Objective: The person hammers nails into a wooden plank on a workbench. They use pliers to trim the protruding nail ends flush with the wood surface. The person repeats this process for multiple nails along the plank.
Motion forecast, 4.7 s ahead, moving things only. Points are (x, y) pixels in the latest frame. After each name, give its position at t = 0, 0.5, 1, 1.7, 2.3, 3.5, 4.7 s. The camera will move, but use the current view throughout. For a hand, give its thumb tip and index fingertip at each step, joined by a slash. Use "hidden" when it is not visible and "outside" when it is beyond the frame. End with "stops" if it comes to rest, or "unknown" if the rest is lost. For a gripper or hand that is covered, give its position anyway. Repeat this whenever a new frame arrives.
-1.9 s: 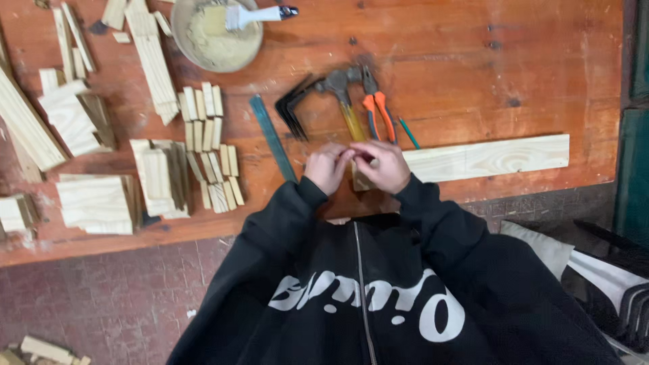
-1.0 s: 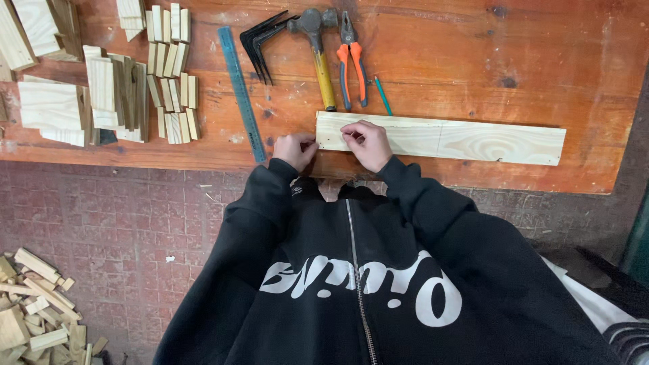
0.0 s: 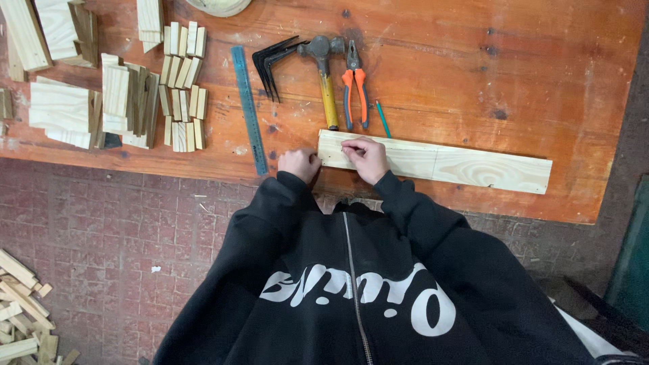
yellow-handled hammer: (326, 78) (326, 78) (326, 78) (326, 78) (326, 78) (321, 78) (382, 145)
small metal nail: (343, 147) (334, 133) (324, 137) (324, 135) (321, 133) (317, 132) (324, 134)
left hand: (315, 160)/(312, 159) (320, 145)/(319, 136) (321, 144)/(320, 135) (321, 144)/(320, 134) (321, 143)/(320, 134) (316, 136)/(315, 134) (324, 137)/(324, 135)
right hand: (343, 150)/(340, 146) (337, 137)/(337, 131) (328, 135)/(327, 131) (327, 134)/(325, 131) (325, 134)/(321, 131) (313, 92)/(330, 78) (357, 158)/(364, 168)

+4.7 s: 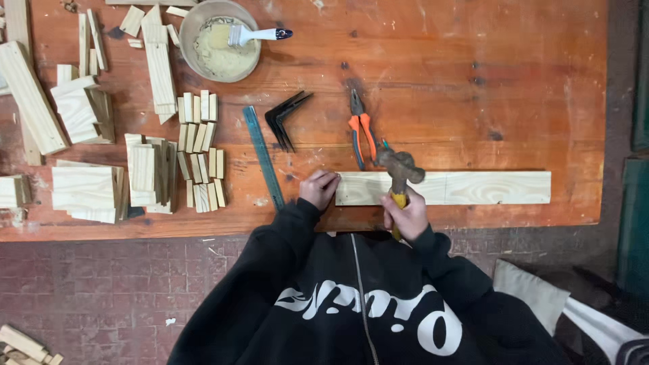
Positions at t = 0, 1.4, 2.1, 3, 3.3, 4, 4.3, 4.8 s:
yellow-handled hammer: (400, 185) (389, 186) (386, 184) (362, 190) stops
right hand: (378, 199)/(386, 207) (380, 200)/(386, 205) (378, 200)/(384, 204) (362, 201)/(369, 197) stops

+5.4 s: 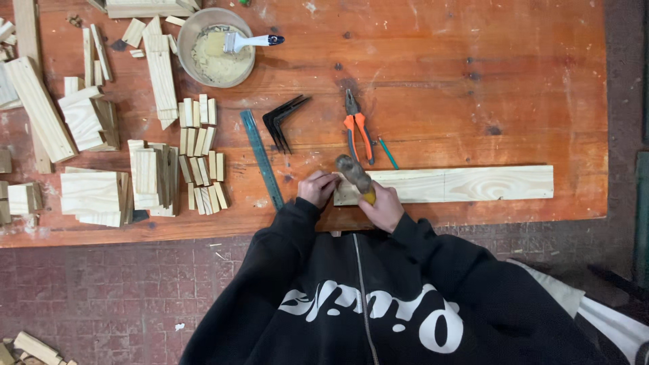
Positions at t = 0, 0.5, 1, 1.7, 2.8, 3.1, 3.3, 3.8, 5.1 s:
yellow-handled hammer: (363, 187) (356, 191) (360, 191) (358, 195) (360, 190) (364, 193) (374, 182) (370, 186) (375, 173)
right hand: (361, 198)/(367, 193) (359, 205)/(365, 200) (357, 211)/(371, 216) (357, 213)/(368, 220) (355, 205)/(365, 214) (358, 219)/(368, 225) (363, 206)/(370, 213) (368, 208)/(374, 212) (364, 193)/(371, 202)

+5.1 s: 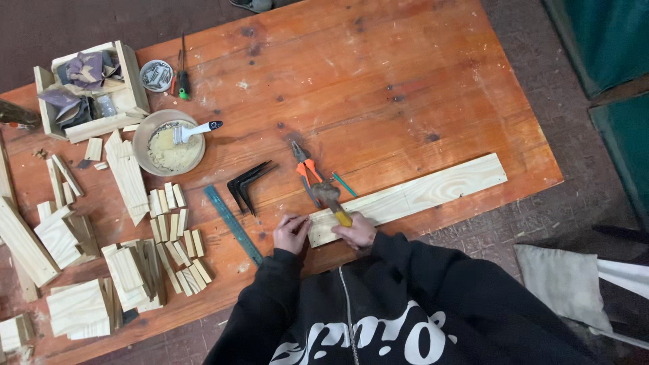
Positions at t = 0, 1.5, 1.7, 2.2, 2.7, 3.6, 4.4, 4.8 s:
yellow-handled hammer: (337, 210) (329, 207) (330, 207) (328, 207) (324, 226) (319, 218) (324, 224) (327, 207)
left hand: (310, 223)/(308, 219) (308, 222)/(308, 220) (307, 221)/(308, 221) (307, 221)/(305, 218) (306, 221)/(302, 218) (309, 222)/(300, 215) (318, 228)/(300, 216) (321, 230)/(301, 218)
right hand: (332, 231)/(342, 237) (331, 219)/(337, 223) (331, 220)/(338, 224) (331, 221)/(337, 224) (334, 244)/(342, 244) (326, 239)/(335, 244) (324, 241)/(333, 245) (320, 240)/(332, 245)

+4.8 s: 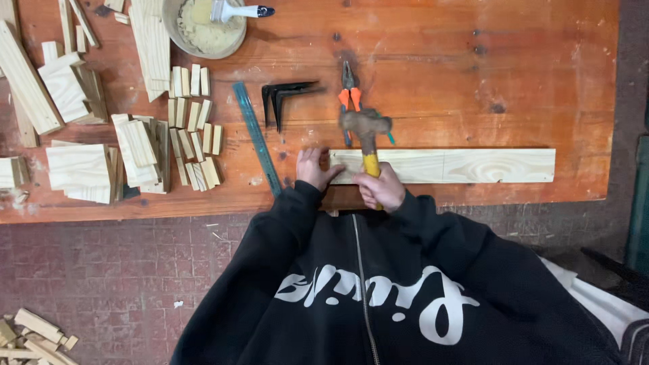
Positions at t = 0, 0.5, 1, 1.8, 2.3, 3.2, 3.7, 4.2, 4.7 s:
yellow-handled hammer: (369, 150) (353, 151) (366, 156) (361, 157) (361, 155) stops
left hand: (345, 172)/(327, 153) (342, 170)/(327, 152) (334, 159)/(333, 157) (327, 151)/(327, 152) (328, 151)/(326, 152) (320, 155)/(318, 154) (327, 158)/(324, 158) stops
right hand: (350, 182)/(360, 191) (350, 181)/(356, 190) (360, 176)/(365, 185) stops

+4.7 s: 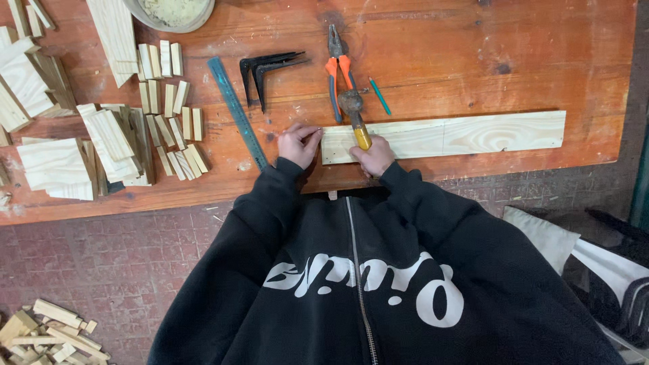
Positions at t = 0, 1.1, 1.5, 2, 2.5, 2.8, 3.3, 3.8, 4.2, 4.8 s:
yellow-handled hammer: (358, 125) (352, 133) (349, 146) (353, 142) (345, 147) (345, 143) (349, 133) (351, 146) (345, 146) (346, 133)
right hand: (353, 151)/(358, 157) (352, 153)/(356, 159) (351, 166)/(356, 171) (355, 161)/(364, 166) (347, 168)/(356, 173) (351, 172)/(358, 176) (358, 156)/(366, 164) (355, 172)/(363, 179) (354, 169)/(361, 174) (347, 162)/(355, 168)

